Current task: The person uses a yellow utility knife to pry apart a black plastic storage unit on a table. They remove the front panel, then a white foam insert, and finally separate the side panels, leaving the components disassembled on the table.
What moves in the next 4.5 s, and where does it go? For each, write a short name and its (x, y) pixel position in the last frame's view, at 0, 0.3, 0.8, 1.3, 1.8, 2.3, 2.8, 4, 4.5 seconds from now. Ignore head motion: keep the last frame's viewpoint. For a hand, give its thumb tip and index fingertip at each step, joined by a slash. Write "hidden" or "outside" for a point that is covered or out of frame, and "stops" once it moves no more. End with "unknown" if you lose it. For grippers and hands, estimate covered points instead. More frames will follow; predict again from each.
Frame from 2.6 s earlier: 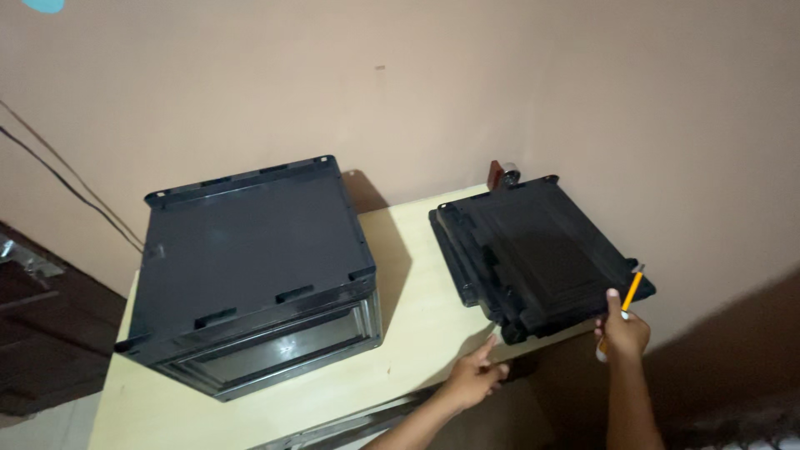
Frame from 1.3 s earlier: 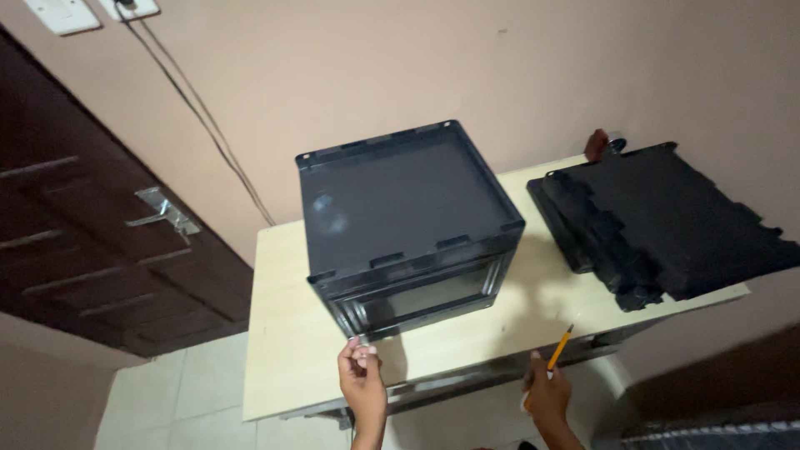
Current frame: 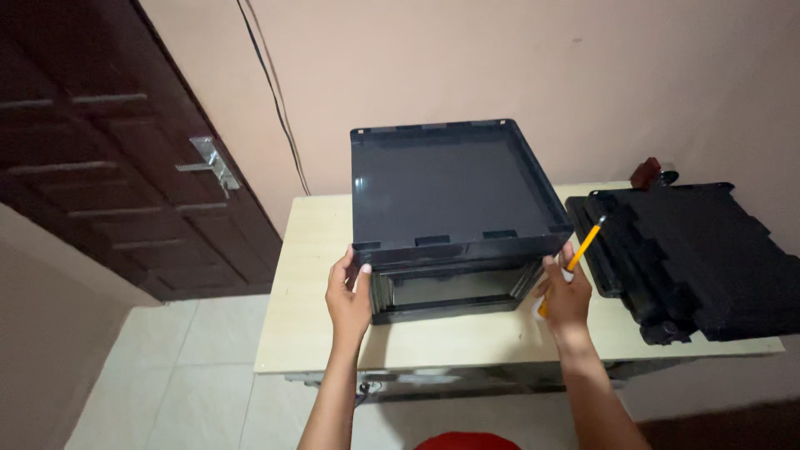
black plastic storage box: (452, 215) (460, 210) (479, 203) (480, 200) (471, 202) (463, 212) (463, 213) (479, 210) (493, 210)
yellow screwdriver with white-capped handle: (569, 270) (585, 250) (607, 215) (605, 214) (534, 265) (526, 263) stops
left hand: (366, 266)/(353, 246) (387, 274)/(376, 255) (449, 290)/(432, 263) (461, 297)/(445, 274) (455, 307)/(447, 294) (454, 310)/(444, 302) (458, 312)/(444, 305) (451, 310)/(440, 306) (421, 325)/(413, 319)
right hand: (549, 259)/(560, 242) (566, 240)/(577, 225) (591, 203)/(597, 196) (587, 199)/(592, 197) (509, 251)/(520, 256) (490, 250)/(519, 245) (493, 252)/(516, 250) (491, 249)/(532, 236) (497, 251)/(537, 236)

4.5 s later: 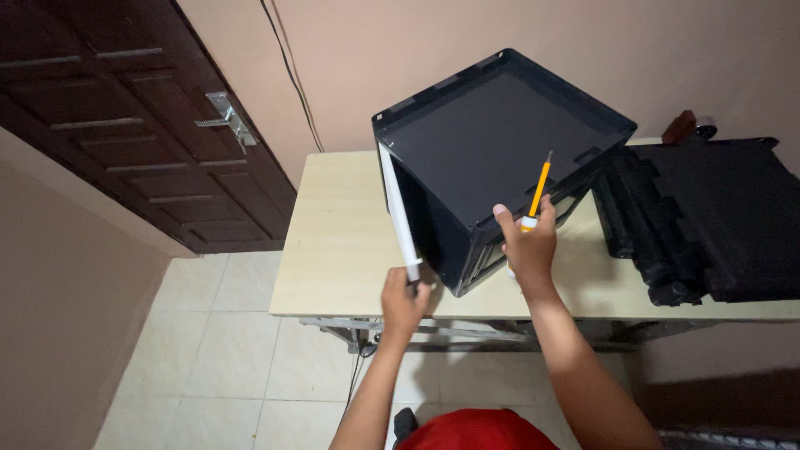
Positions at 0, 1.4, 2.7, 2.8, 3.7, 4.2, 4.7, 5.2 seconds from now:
black plastic storage box: (491, 165) (490, 179) (479, 184) (481, 183) (481, 172) (475, 177) (481, 173) (471, 167)
white door panel: (399, 212) (393, 309) (393, 309) (393, 309) (443, 315) (484, 291) (510, 285) (544, 251)
yellow screwdriver with white-capped handle: (531, 219) (541, 221) (575, 160) (575, 157) (558, 310) (590, 334) (611, 304) (638, 237)
left hand: (421, 283)/(412, 277) (396, 120)/(384, 111) (391, 205)/(378, 205) (392, 204)/(378, 204) (416, 297)/(421, 275) (380, 209)/(407, 187) (401, 217)/(416, 199) (448, 240)/(452, 208)
right hand: (497, 209)/(542, 194) (502, 211)/(533, 205) (553, 180)/(555, 151) (554, 178)/(555, 150) (553, 293)/(537, 286) (573, 341)/(565, 307) (574, 296)/(587, 297) (607, 238)/(614, 232)

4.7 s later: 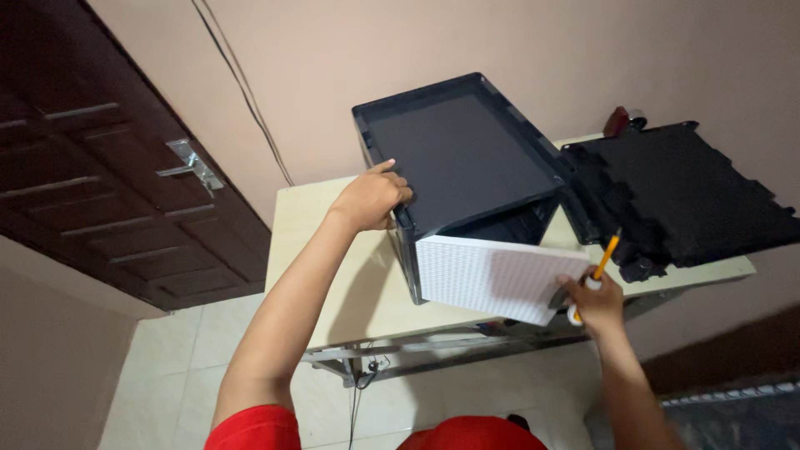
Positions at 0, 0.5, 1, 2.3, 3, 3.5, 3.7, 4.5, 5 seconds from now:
black plastic storage box: (456, 175) (446, 170) (434, 174) (423, 175) stops
white door panel: (500, 278) (526, 243) (516, 220) (544, 198) stops
yellow screwdriver with white-capped handle: (594, 279) (605, 215) (575, 182) (504, 288) (496, 286) (492, 288) (492, 288) (510, 292) (502, 284)
left hand: (389, 225)/(400, 206) (436, 239)/(435, 209) (456, 234)/(449, 204) (485, 225)/(490, 202) (482, 227)/(487, 202) stops
right hand: (560, 277)/(571, 276) (578, 221)/(584, 215) (556, 185)/(559, 177) (502, 287)/(490, 282) (495, 292)/(483, 293) (492, 289)/(481, 293) (493, 289)/(480, 292) (513, 295)/(495, 298) (498, 291)/(489, 291)

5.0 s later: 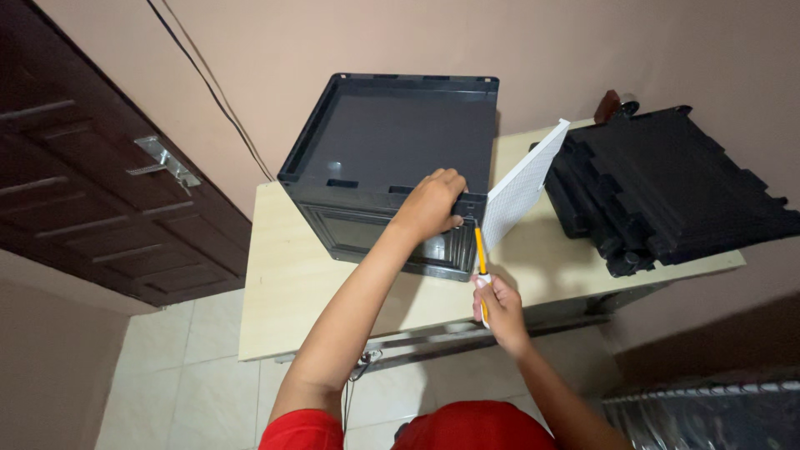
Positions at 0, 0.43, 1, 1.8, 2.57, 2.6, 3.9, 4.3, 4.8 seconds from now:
white door panel: (521, 188) (521, 188) (521, 188) (521, 188) (521, 188) (521, 187) (537, 193) stops
yellow screwdriver with white-capped handle: (484, 275) (472, 282) (461, 278) (456, 274) (449, 227) (450, 224) (454, 266) stops
left hand: (456, 223)/(460, 194) (444, 219)/(450, 192) (483, 221)/(491, 189) (470, 311)/(440, 279) (456, 239)/(439, 222) (456, 236)/(440, 220) (459, 287)/(442, 264) stops
right hand: (480, 282)/(470, 282) (472, 283)/(459, 290) (460, 277)/(448, 283) (458, 278)/(441, 281) (511, 192)/(503, 173) (511, 192)/(503, 174) (512, 196)/(505, 188) (514, 199)/(507, 192) (518, 201)/(512, 195)

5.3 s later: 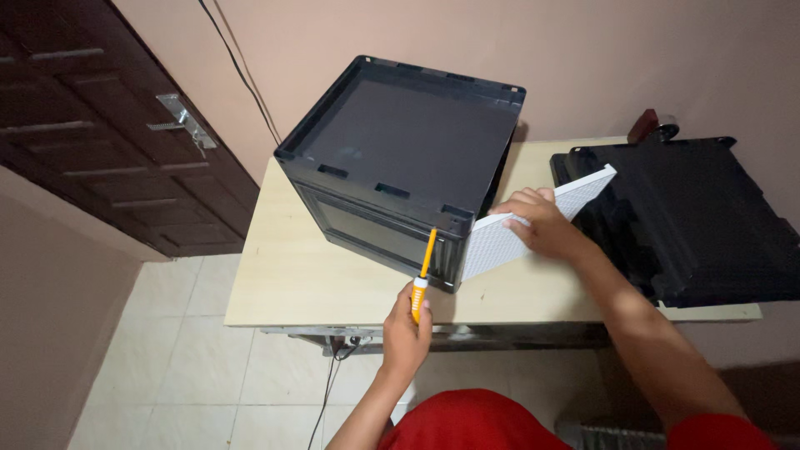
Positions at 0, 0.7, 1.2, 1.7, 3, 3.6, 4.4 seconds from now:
white door panel: (531, 222) (523, 249) (530, 253) (531, 242) (529, 243) (527, 241) (538, 253)
yellow screwdriver with white-capped handle: (421, 280) (403, 297) (417, 319) (437, 337) (449, 338) (451, 331) (445, 330)
left hand: (423, 302)/(414, 281) (406, 319)/(397, 295) (422, 341)/(413, 320) (442, 359)/(433, 339) (458, 357)/(447, 348) (463, 346)/(447, 343) (452, 342)/(441, 344)
right hand: (506, 224)/(493, 218) (497, 245)/(484, 237) (501, 250)/(487, 238) (493, 243)/(479, 232) (495, 241)/(480, 228) (492, 237)/(476, 224) (503, 249)/(492, 234)

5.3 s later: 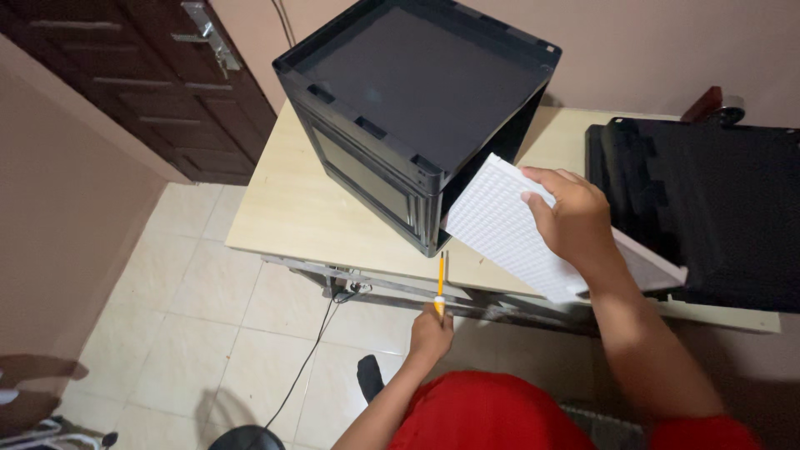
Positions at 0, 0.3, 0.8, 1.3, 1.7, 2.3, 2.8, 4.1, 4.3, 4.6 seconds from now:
black plastic storage box: (412, 115) (412, 115) (412, 115) (412, 115) (412, 115) (412, 115) (412, 115) (381, 106) (385, 106) (391, 106)
white door panel: (550, 233) (606, 228) (751, 193) (759, 197) (760, 201) stops
yellow screwdriver with white-capped handle: (440, 297) (439, 305) (441, 311) (437, 307) (430, 310) (439, 310) (464, 300) (443, 236) (438, 225) (458, 219)
left hand: (449, 314)/(436, 312) (448, 320)/(438, 319) (448, 327)/(441, 329) (443, 323)/(436, 323) (442, 323)/(434, 321) (444, 327)/(438, 323) (465, 323)/(460, 317) (292, 110)/(258, 47) (292, 102)/(286, 49) (297, 99)/(293, 69)
right hand: (526, 195)/(526, 173) (635, 177)/(649, 154) outside outside outside outside (545, 289)/(548, 279) (424, 216)/(448, 204) (423, 202)/(438, 197) (446, 196)/(460, 192)

